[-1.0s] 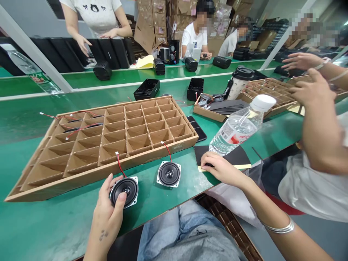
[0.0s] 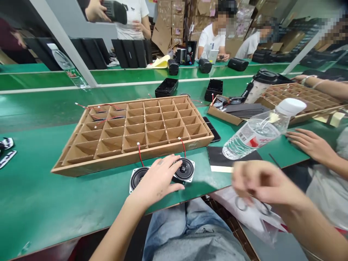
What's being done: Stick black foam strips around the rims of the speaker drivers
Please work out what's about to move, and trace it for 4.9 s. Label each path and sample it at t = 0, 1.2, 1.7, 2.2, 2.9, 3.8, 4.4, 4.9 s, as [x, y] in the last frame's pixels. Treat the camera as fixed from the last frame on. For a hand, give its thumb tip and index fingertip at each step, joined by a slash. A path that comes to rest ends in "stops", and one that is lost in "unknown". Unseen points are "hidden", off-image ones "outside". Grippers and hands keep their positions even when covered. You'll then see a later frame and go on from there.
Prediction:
square speaker driver with red wire: [184, 170] [186, 184] stops
thin black foam strip: [242, 203] [191, 173] [205, 173] [204, 171] [206, 174] [218, 157] [224, 170] [223, 190]
left hand: [182, 185]/[184, 164] [185, 203]/[182, 173] [186, 202]/[183, 172] [186, 203]/[182, 172] [185, 203]/[182, 171] [186, 194]/[183, 170] [187, 194]/[183, 169] [184, 192]/[188, 169]
right hand: [251, 158]/[249, 164] [187, 168]/[185, 173] [186, 168]/[185, 173] [186, 167]/[186, 172] [187, 168]/[186, 172] [256, 144]/[247, 150] [265, 173]/[263, 177] [257, 208]/[260, 216]

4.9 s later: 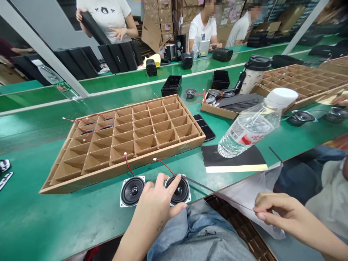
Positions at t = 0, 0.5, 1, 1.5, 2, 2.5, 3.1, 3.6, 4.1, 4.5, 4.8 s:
thin black foam strip: [219, 194] [202, 208] [212, 192] [205, 166] [203, 172] [208, 182] [209, 203] [203, 213] [195, 178] [191, 171] [190, 171]
left hand: [177, 201]/[179, 176] [178, 200]/[183, 177] [188, 198]/[175, 168] [176, 208]/[179, 176] [179, 213]/[175, 177] [177, 211]/[177, 178] [178, 207]/[183, 178] [179, 206]/[183, 180] [192, 200]/[177, 170] [173, 210]/[176, 179] [176, 212]/[174, 180]
right hand: [254, 214]/[259, 222] outside [238, 222]/[238, 226] [236, 160]/[232, 162] [235, 169]/[236, 172] [240, 192]/[239, 196] [234, 228]/[237, 235] [222, 243]/[225, 249] [212, 190]/[213, 194] [206, 164]/[206, 164] [207, 166]/[207, 167]

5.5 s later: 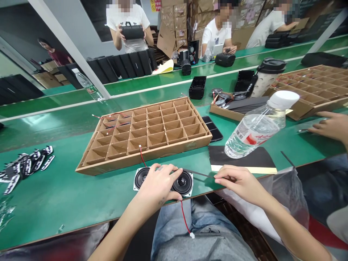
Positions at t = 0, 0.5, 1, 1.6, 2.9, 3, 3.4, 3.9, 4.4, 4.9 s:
thin black foam strip: [198, 173] [201, 182] [197, 189] [193, 168] [189, 171] [189, 171] [187, 172] [189, 176] [189, 179] [189, 181]
left hand: [182, 199]/[182, 171] [180, 199]/[187, 170] [181, 196]/[191, 173] [190, 188]/[179, 160] [187, 197]/[180, 172] [188, 196]/[180, 172] [189, 197]/[181, 173] [190, 196]/[183, 173] [191, 196]/[186, 173] [191, 196]/[187, 175]
right hand: [216, 179]/[216, 183] [216, 194]/[214, 197] [203, 206]/[202, 208] [207, 166]/[201, 163] [197, 171]/[197, 173] [197, 172]/[197, 173] [195, 174]/[194, 175] [194, 177]/[193, 180] [193, 179]/[192, 182] [192, 179]/[191, 182]

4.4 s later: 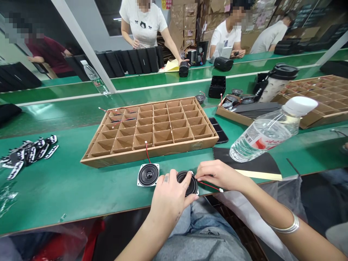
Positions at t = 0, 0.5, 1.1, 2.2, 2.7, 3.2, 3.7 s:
square speaker driver with red wire: [188, 184] [187, 184] [187, 184] [168, 87] [165, 98] [174, 97] [174, 97]
left hand: [195, 195]/[191, 172] [194, 195]/[192, 173] [191, 197]/[183, 171] [172, 94]/[166, 86] [168, 96]/[163, 95] [160, 101]/[161, 101] [152, 179]/[141, 161]
right hand: [198, 178]/[197, 181] [197, 178]/[196, 181] [222, 163]/[216, 158] unknown

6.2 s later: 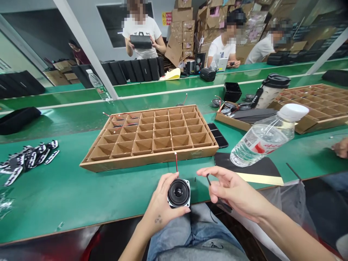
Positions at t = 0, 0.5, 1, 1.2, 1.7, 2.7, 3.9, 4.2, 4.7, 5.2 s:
thin black foam strip: [211, 190] [199, 188] [195, 186] [195, 185] [195, 185] [206, 176] [217, 209] [216, 217] [208, 223] [212, 192]
left hand: [187, 207]/[178, 174] [184, 212]/[177, 173] [180, 215]/[174, 174] [178, 212]/[174, 173] unknown
right hand: [209, 188]/[202, 174] [183, 180]/[187, 182] [176, 178]/[178, 181] [176, 178]/[178, 181] [176, 179]/[179, 181] [234, 172]/[233, 177] [249, 239]/[258, 251] [246, 254]/outside outside [242, 190]/[249, 197]

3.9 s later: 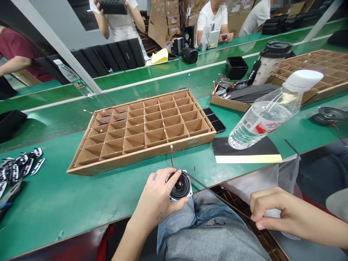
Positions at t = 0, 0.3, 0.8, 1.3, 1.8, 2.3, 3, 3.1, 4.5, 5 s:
thin black foam strip: [219, 196] [218, 204] [210, 212] [212, 181] [203, 166] [209, 176] [208, 193] [206, 197] [186, 161] [194, 170]
left hand: [180, 195]/[181, 173] [182, 194]/[184, 172] [186, 193]/[183, 172] [176, 202]/[184, 174] [183, 200]/[177, 172] [182, 199]/[181, 170] [185, 198]/[186, 171] [185, 197]/[187, 171] [179, 206]/[176, 173] [178, 206]/[177, 174]
right hand: [252, 222]/[261, 231] [250, 238]/[258, 248] [237, 248]/[238, 257] [243, 177]/[250, 181] [232, 165]/[234, 167] [238, 186]/[239, 189] [232, 214]/[235, 224] [229, 219]/[229, 227] [199, 150]/[201, 152] [213, 168]/[217, 170]

